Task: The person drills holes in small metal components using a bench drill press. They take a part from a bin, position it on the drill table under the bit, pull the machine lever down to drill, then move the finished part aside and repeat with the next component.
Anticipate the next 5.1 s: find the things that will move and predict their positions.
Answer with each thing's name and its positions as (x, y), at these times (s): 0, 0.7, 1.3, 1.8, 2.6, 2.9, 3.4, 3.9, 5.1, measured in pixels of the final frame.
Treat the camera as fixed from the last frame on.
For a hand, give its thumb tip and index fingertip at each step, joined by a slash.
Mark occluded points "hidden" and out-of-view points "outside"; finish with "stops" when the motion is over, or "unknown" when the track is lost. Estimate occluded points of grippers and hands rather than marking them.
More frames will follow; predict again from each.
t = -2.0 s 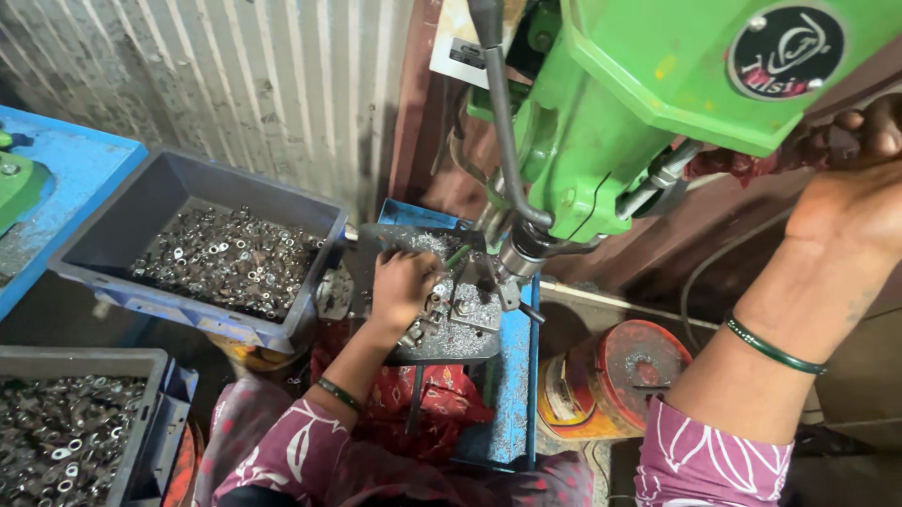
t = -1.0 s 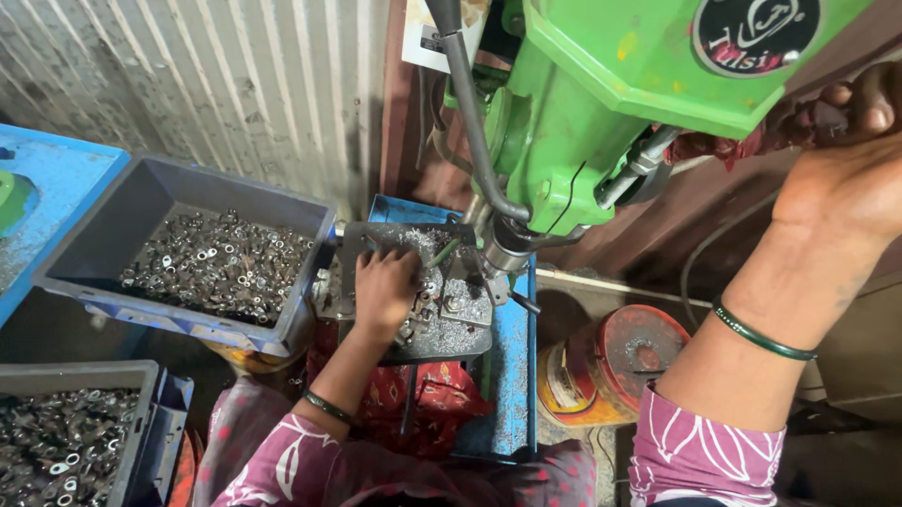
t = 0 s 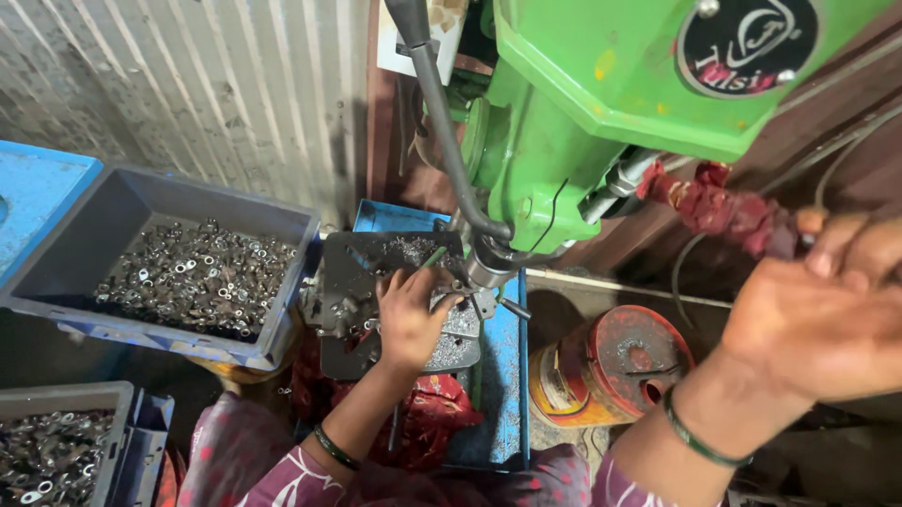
drill feed lever wrapped in red cloth: (754, 225) (741, 251) (754, 132) (756, 158) (717, 248) (737, 120) (741, 124) (743, 125) (702, 272)
small metal ring lug: hidden hidden (436, 288) (461, 288) (457, 287) hidden hidden hidden hidden
small metal ring lug: hidden hidden hidden hidden hidden hidden hidden (438, 286) (458, 300)
left hand: (460, 298)/(445, 282) (432, 281)/(411, 253) (432, 294)/(430, 282) (456, 299)/(454, 284) (448, 295)/(447, 282) (368, 262)/(367, 242) (388, 307)/(383, 287) (431, 294)/(428, 278) (458, 304)/(450, 282)
right hand: outside/(852, 281) outside/(834, 324) outside/(871, 141) outside/(858, 185) (892, 348)/(813, 320) outside/(871, 119) outside/(870, 106) outside/(893, 76) (869, 397)/(780, 368)

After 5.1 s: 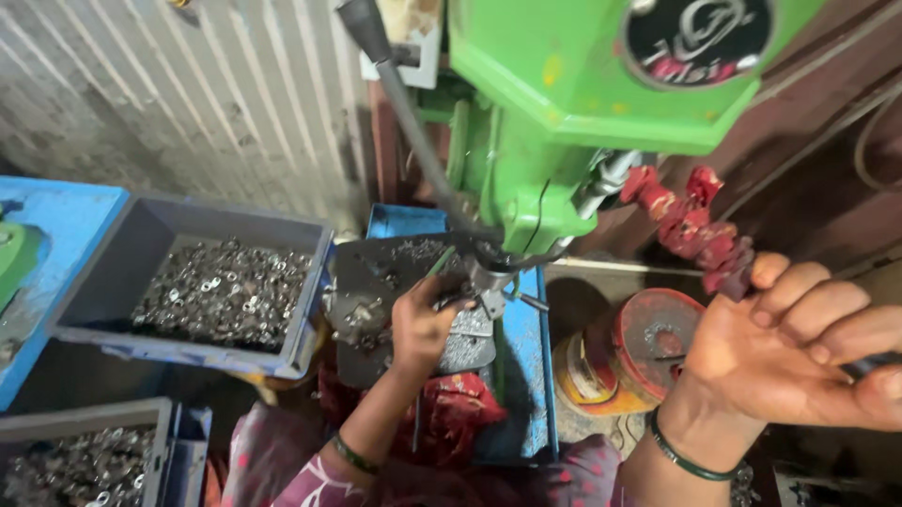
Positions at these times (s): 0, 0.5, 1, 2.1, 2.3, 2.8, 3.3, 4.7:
drill feed lever wrapped in red cloth: (719, 253) (755, 117) (754, 111) (721, 244) (752, 166) (757, 117) (756, 120) (750, 182)
small metal ring lug: hidden hidden hidden hidden hidden hidden (409, 282) (473, 290)
left hand: (471, 302)/(461, 281) (455, 281)/(449, 280) (450, 305)/(447, 292) (459, 294)/(446, 273) (453, 298)/(442, 279) (375, 261)/(380, 243) (413, 287)/(408, 266) (471, 295)/(450, 284)
right hand: outside/(811, 351) outside/(888, 141) outside/(891, 124) outside/(821, 323) outside/(878, 207) outside/(891, 110) outside/(895, 114) outside/(878, 241)

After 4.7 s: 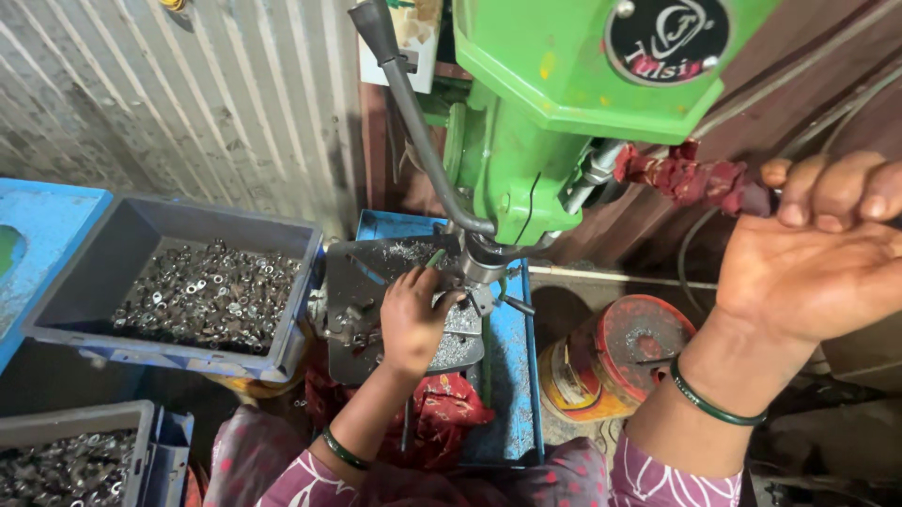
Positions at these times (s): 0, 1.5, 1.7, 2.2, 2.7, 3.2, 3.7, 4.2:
drill feed lever wrapped in red cloth: (722, 186) (733, 109) (730, 111) (703, 250) (712, 226) (737, 121) stops
small metal ring lug: hidden hidden hidden hidden hidden hidden (439, 294) (459, 288)
left hand: (460, 297)/(440, 285) (441, 302)/(434, 289) (451, 305)/(444, 293) (446, 302)/(441, 286) (454, 300)/(439, 282) (369, 302)/(359, 280) (435, 303)/(428, 288) (455, 295)/(450, 286)
right hand: outside/(835, 240) outside/(844, 105) outside/(836, 112) (886, 368)/(798, 330) (895, 314)/(807, 292) outside/(828, 113) outside/(837, 111) (892, 90)/(835, 118)

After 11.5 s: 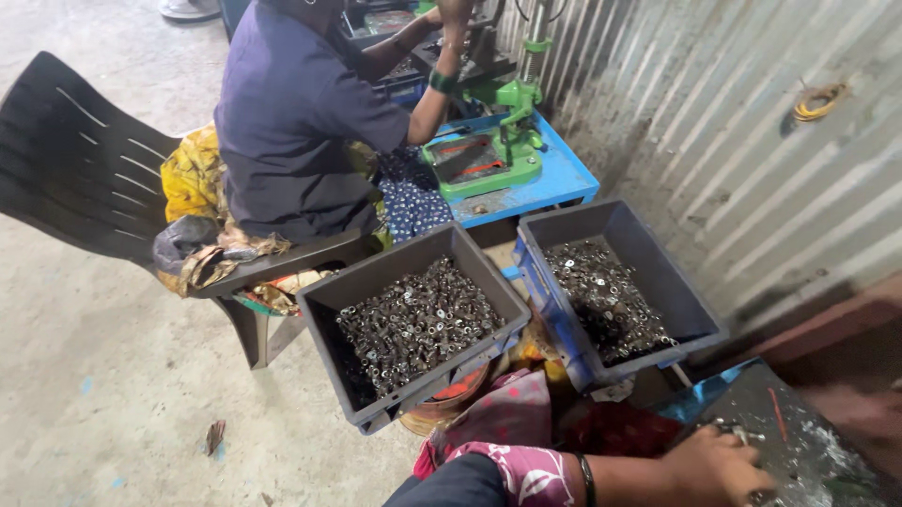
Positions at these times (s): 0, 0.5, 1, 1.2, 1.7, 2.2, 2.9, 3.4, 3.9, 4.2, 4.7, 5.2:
left hand: outside/(793, 494) (814, 467)/(797, 443) outside outside outside outside outside/(825, 497) (820, 487)/(809, 469) (818, 478)/(806, 460) outside outside outside

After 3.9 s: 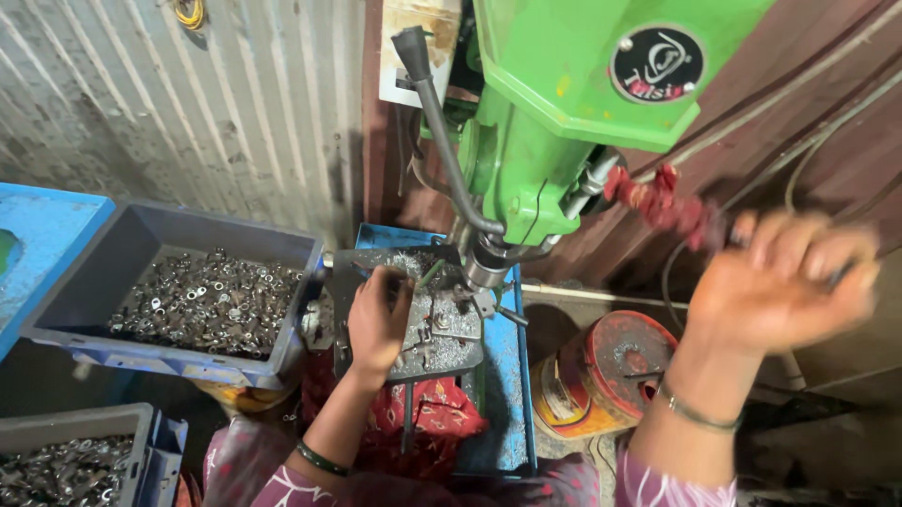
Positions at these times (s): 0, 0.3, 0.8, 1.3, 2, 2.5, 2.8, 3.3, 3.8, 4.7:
drill feed lever wrapped in red cloth: (693, 221) (710, 118) (707, 132) (707, 138) (714, 139) (712, 166) (696, 235) (682, 267) (720, 141) (726, 147)
left hand: (412, 282)/(401, 278) (448, 283)/(445, 301) (450, 306)/(440, 300) (453, 307)/(444, 301) (451, 308)/(441, 302) (455, 304)/(450, 296) (453, 305)/(445, 294) (450, 307)/(444, 294) (379, 291)/(376, 269) (445, 306)/(427, 297)
right hand: (871, 260)/(806, 268) outside/(831, 71) (895, 94)/(815, 111) (878, 104)/(806, 125) (867, 104)/(803, 130) (884, 156)/(817, 178) (853, 307)/(789, 307) (828, 351)/(766, 344) (847, 126)/(819, 143) (847, 131)/(812, 129)

